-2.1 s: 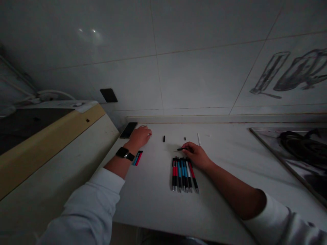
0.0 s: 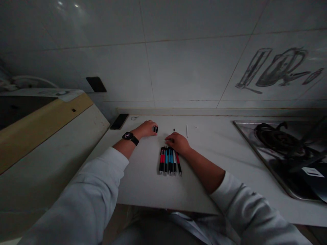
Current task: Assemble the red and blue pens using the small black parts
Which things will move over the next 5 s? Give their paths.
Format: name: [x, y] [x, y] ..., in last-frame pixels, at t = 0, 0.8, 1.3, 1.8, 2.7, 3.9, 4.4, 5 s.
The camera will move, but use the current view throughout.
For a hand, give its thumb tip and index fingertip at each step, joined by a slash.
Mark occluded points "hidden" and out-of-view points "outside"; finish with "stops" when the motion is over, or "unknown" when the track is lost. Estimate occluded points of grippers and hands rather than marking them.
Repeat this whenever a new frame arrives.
left hand: [156, 135]/[158, 128] [154, 134]/[158, 129] [154, 134]/[159, 128] [155, 134]/[159, 129] [169, 138]/[167, 141] stops
right hand: [167, 142]/[166, 141] [167, 140]/[167, 141] [168, 140]/[167, 140] [170, 138]/[169, 138] [176, 139]/[173, 136] [202, 126]/[201, 123] [194, 129]/[192, 129] [204, 129]/[199, 129]

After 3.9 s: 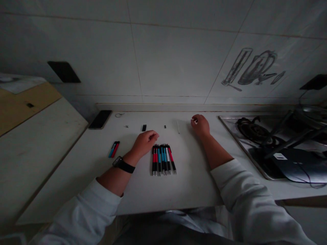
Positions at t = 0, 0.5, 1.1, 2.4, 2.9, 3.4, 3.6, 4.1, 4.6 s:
right hand: [192, 122]/[191, 119] [184, 125]/[182, 125] [193, 125]/[189, 125] [191, 125]/[190, 123] [190, 125]/[189, 123] [195, 124]/[193, 120] [192, 125]/[190, 122] [189, 124]/[189, 122] [193, 122]/[192, 123]

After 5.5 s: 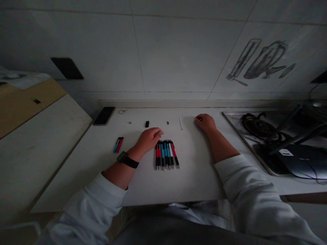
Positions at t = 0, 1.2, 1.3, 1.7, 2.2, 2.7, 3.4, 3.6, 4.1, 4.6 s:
red pen barrel with black clip: [174, 151] [174, 151] [174, 151] [174, 151] [176, 147] [166, 134] [160, 130] stops
black pen grip: [177, 161] [177, 161] [177, 161] [177, 161] [181, 161] [177, 148] [171, 130] stops
left hand: [161, 133]/[163, 136] [161, 132]/[162, 135] [161, 132]/[162, 135] [161, 130]/[158, 136] [161, 130]/[159, 136] [162, 133]/[163, 132] [158, 131]/[158, 130] stops
right hand: [197, 120]/[196, 119] [195, 121]/[196, 116] [198, 119]/[200, 113] [174, 139]/[173, 134] [174, 144]/[173, 139] [168, 136]/[167, 130] [174, 127]/[174, 133] [173, 128]/[173, 134] [172, 130]/[172, 133] [171, 132]/[170, 132]

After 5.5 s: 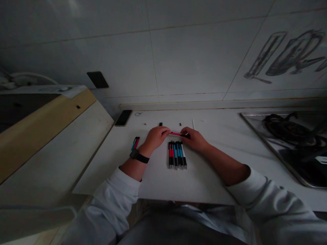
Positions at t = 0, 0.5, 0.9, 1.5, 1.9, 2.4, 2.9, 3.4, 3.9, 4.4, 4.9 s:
red pen barrel with black clip: [174, 133] [169, 128] [167, 132] [154, 126] [144, 142] [142, 143] [141, 144] [139, 144] stops
black pen grip: [185, 136] [189, 134] [188, 136] [188, 135] [188, 135] [188, 135] [188, 135] [188, 135] [189, 132] [176, 134] [172, 135]
white ink refill: hidden [179, 132] [180, 134] [180, 134] [180, 134] [180, 134] [180, 135] [180, 135] [181, 131] [185, 129] [188, 128]
left hand: [170, 132]/[171, 133] [165, 126]/[164, 125] [165, 130]/[166, 128] [153, 124]/[151, 122] [146, 135]/[147, 136] [145, 137]/[146, 138] [143, 136]/[146, 136] [143, 139]/[144, 138] [140, 139]/[141, 138] [176, 137]/[175, 133] [175, 137]/[176, 135]
right hand: [182, 137]/[180, 134] [185, 134]/[182, 135] [186, 136]/[185, 137] [186, 136]/[185, 137] [186, 136]/[185, 137] [186, 136]/[185, 136] [186, 136]/[185, 136] [186, 136]/[185, 137] [185, 132]/[183, 133] [181, 133]/[182, 132] [184, 130]/[185, 131]

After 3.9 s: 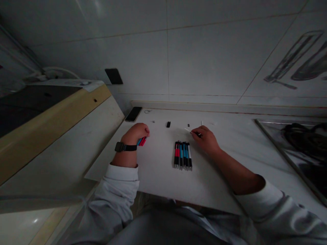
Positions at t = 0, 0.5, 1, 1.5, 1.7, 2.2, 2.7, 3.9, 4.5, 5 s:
black pen grip: [198, 133] [184, 134] [179, 135] [176, 135] [177, 136] [178, 137] [177, 137] [177, 135] [176, 133] [174, 132]
white ink refill: [190, 131] [194, 130] [197, 130] [206, 122] [207, 123] [207, 126] [204, 127] stops
small black pen part: hidden hidden hidden hidden hidden hidden hidden [183, 134] [195, 117] [191, 123]
left hand: [148, 135]/[148, 135] [184, 138]/[183, 133] [182, 137]/[184, 135] [179, 137]/[181, 137] [179, 137]/[181, 138] [181, 138]/[181, 138] [180, 138]/[181, 138] [181, 135]/[182, 135] [180, 133]/[180, 133] [179, 132]/[179, 132]
right hand: [193, 133]/[191, 134] [190, 133]/[190, 133] [193, 131]/[193, 132] [202, 124]/[203, 125] [207, 127]/[208, 124] [205, 131]/[206, 129] [205, 134]/[205, 130] [184, 135]/[184, 135] [197, 118]/[194, 117] [192, 124]/[191, 123]

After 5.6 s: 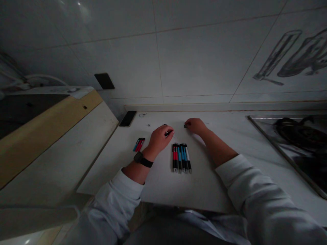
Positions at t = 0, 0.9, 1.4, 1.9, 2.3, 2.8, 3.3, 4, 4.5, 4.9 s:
black pen grip: [168, 133] [167, 132] [165, 130] [165, 131] [167, 132] [166, 133] [167, 133] [170, 134] [175, 138] [179, 134]
left hand: [173, 132]/[173, 132] [171, 131]/[171, 131] [168, 129]/[169, 129] [169, 131]/[170, 130] [170, 132]/[170, 132] [171, 133]/[171, 133] [171, 133]/[172, 133] [175, 137]/[175, 131] [178, 140]/[180, 134] [175, 133]/[175, 136]
right hand: [188, 126]/[185, 125] [189, 125]/[185, 123] [175, 136]/[176, 135] [183, 129]/[181, 129] [220, 109]/[220, 109] [213, 124]/[213, 123] [212, 124]/[212, 123] [214, 110]/[213, 109] [180, 138]/[179, 140] [183, 133]/[183, 139]

